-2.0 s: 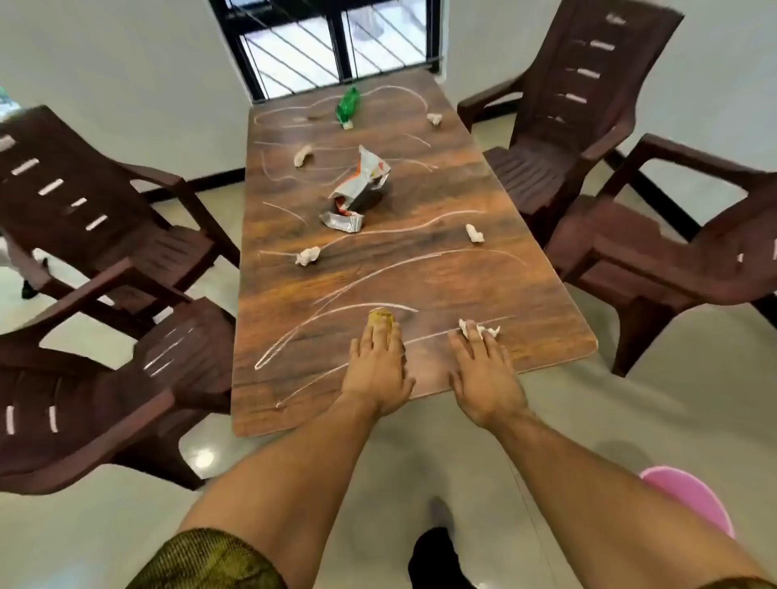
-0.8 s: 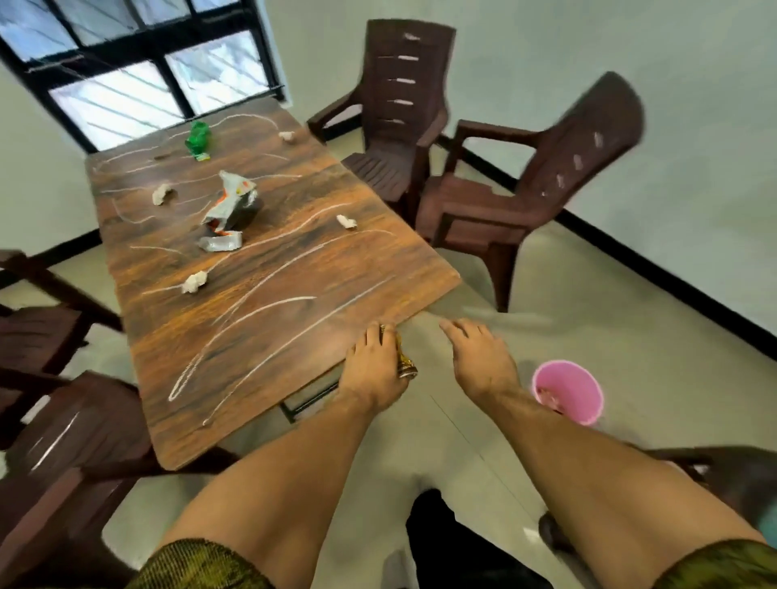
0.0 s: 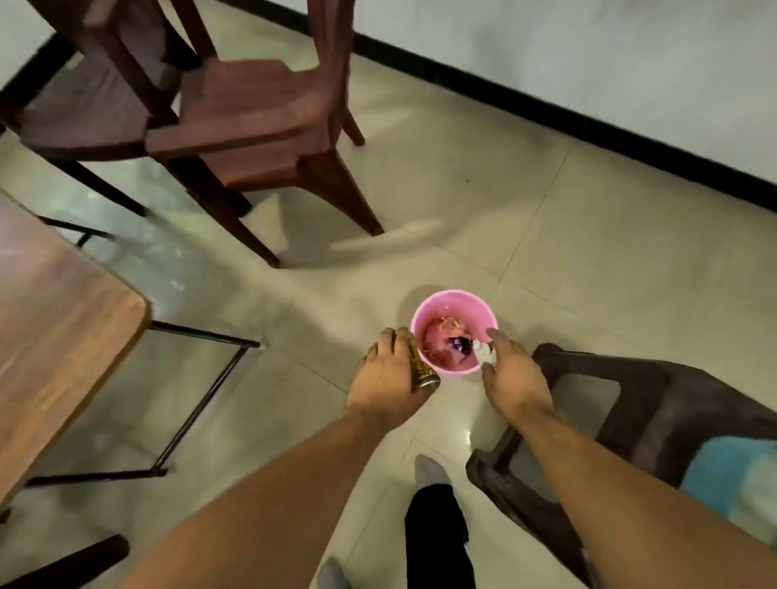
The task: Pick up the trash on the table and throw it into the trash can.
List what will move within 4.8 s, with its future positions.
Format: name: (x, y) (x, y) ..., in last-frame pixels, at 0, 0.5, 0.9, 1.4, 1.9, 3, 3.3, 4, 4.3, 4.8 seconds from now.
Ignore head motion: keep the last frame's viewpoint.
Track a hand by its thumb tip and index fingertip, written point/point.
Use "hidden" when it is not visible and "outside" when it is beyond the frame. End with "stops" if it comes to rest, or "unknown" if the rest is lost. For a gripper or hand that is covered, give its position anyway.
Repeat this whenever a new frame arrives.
gold drink can: (421, 367) (430, 344) (448, 342) (452, 343) (402, 339) hidden hidden hidden hidden hidden
crumpled white tissue: (484, 352) (458, 331) hidden hidden hidden hidden hidden hidden hidden hidden
left hand: (436, 381)/(406, 331) (439, 366)/(423, 322) (454, 373)/(441, 317) (414, 376)/(399, 334) (318, 399)/(296, 351) outside outside outside outside outside
right hand: (491, 366)/(488, 329) (464, 336)/(464, 311) (437, 346)/(439, 335) (461, 357)/(457, 339) (365, 383)/(377, 350) outside outside outside outside outside

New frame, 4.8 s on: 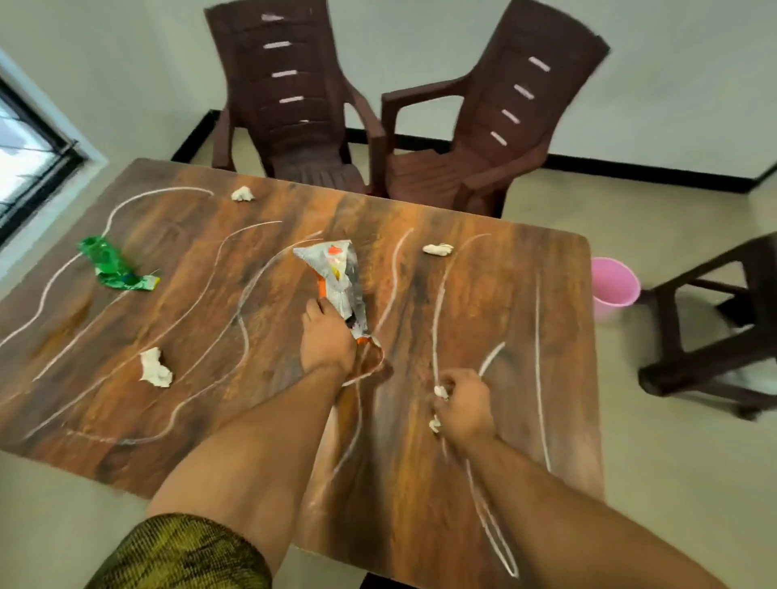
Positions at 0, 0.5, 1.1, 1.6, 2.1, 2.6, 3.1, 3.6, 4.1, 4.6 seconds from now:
silver and orange snack bag: (339, 282) (604, 331) (722, 371) (678, 275) (622, 272) (594, 292) (602, 295) (596, 292) stops
crumpled white tissue: (438, 408) (691, 438) outside (762, 281) (671, 260) (627, 259) hidden hidden hidden hidden
left hand: (343, 330)/(322, 306) (615, 383)/(602, 349) (749, 407)/(737, 399) (700, 275)/(690, 281) (639, 261)/(633, 263) (609, 276)/(605, 280) (633, 274)/(617, 272) (626, 276)/(608, 270) (671, 253)/(645, 242) (671, 366)/(623, 346)
right hand: (438, 400)/(434, 386) (683, 417)/(694, 426) outside (758, 288)/(757, 279) (670, 264)/(663, 258) (633, 267)/(632, 272) (627, 279)/(625, 282) (630, 273)/(628, 277) (671, 246)/(660, 239) (676, 346)/(644, 316)

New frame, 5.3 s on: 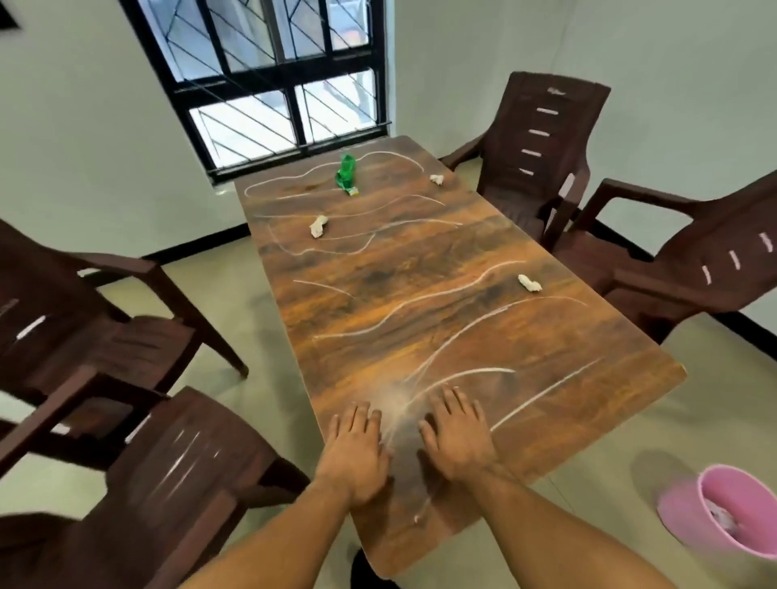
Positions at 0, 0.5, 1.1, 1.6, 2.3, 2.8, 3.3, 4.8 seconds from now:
crumpled white tissue: (318, 226) (318, 226) (316, 223) (314, 220) (358, 245) (468, 383) (522, 458) outside
crushed green plastic bottle: (346, 174) (346, 174) (346, 174) (345, 169) (362, 194) (436, 322) (474, 387) (735, 507)
left hand: (388, 437)/(376, 401) (390, 337)/(387, 310) (330, 215)/(329, 210) (330, 179)/(346, 168) (359, 192)/(367, 194) (446, 333)/(454, 324) (495, 387)/(538, 387) outside
right hand: (423, 420)/(430, 390) (409, 330)/(427, 315) (351, 225)/(367, 222) (311, 213)/(319, 206) (357, 239)/(366, 230) (465, 389)/(468, 379) (522, 453)/(550, 440) outside

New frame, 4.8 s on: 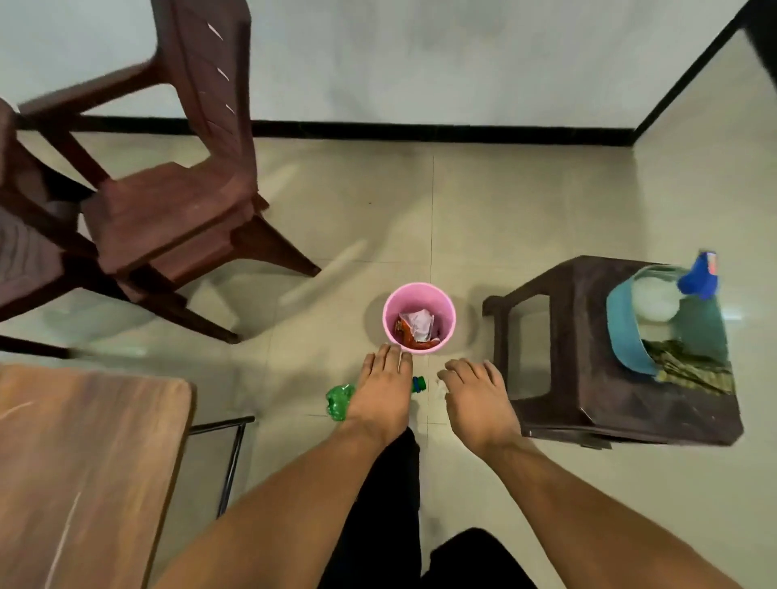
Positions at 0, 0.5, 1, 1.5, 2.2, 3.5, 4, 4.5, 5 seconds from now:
crumpled white tissue: (442, 381) (436, 322) (407, 289) hidden hidden hidden hidden hidden hidden
crushed green plastic bottle: (370, 395) (375, 349) (398, 341) (434, 340) (424, 316) stops
left hand: (394, 392)/(402, 343) (393, 330)/(396, 307) (414, 319)/(417, 293) (429, 318)/(419, 288) (403, 356)/(388, 318) outside outside outside outside
right hand: (454, 395)/(439, 373) (440, 325)/(435, 317) (424, 322)/(419, 304) (444, 312)/(438, 309) (414, 336)/(413, 309) outside outside outside outside

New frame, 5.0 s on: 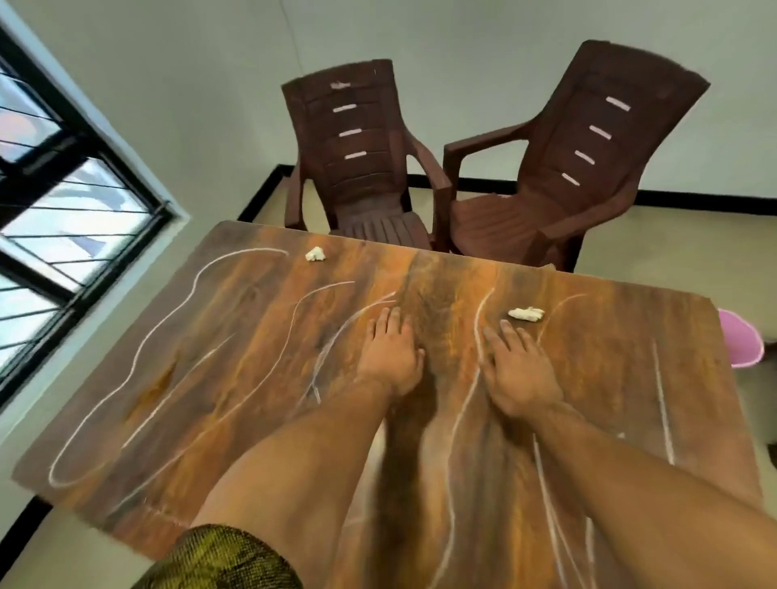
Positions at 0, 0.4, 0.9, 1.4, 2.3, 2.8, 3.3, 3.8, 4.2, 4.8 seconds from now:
crumpled white tissue: (316, 254) (316, 254) (339, 247) (432, 307) outside hidden hidden hidden outside (747, 333)
crumpled white tissue: (526, 315) (526, 315) (526, 315) (511, 317) hidden hidden outside outside outside hidden
left hand: (421, 341)/(407, 310) (330, 266)/(327, 247) (343, 259)/(349, 256) (425, 319)/(442, 309) outside outside outside outside outside (753, 330)/(737, 324)
right hand: (483, 353)/(488, 325) (470, 318)/(483, 301) (455, 322)/(469, 311) (511, 320)/(509, 313) outside outside outside outside outside (760, 331)/(744, 326)

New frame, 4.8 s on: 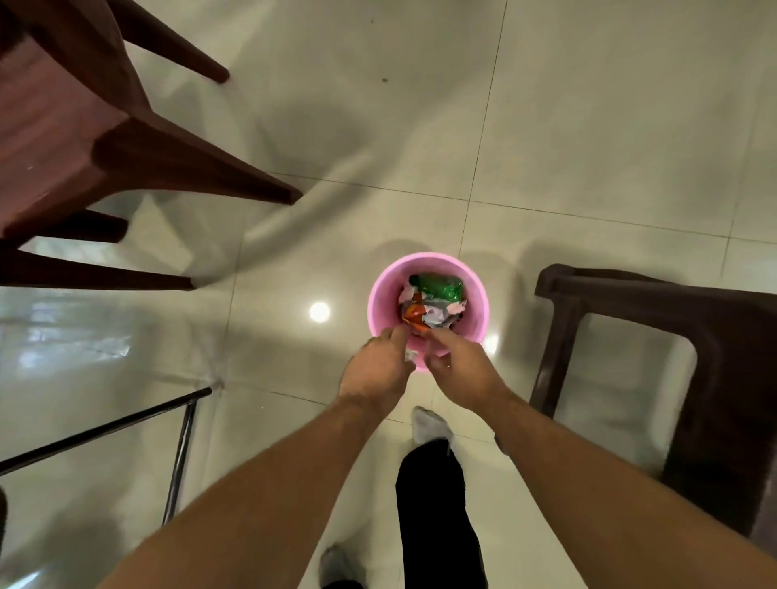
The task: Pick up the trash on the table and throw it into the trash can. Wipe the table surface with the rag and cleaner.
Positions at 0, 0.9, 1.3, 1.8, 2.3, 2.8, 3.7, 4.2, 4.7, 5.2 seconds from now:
left hand: (414, 357)/(407, 332) (385, 405)/(368, 354) outside unknown
right hand: (433, 353)/(424, 332) (424, 375)/(428, 351) outside unknown

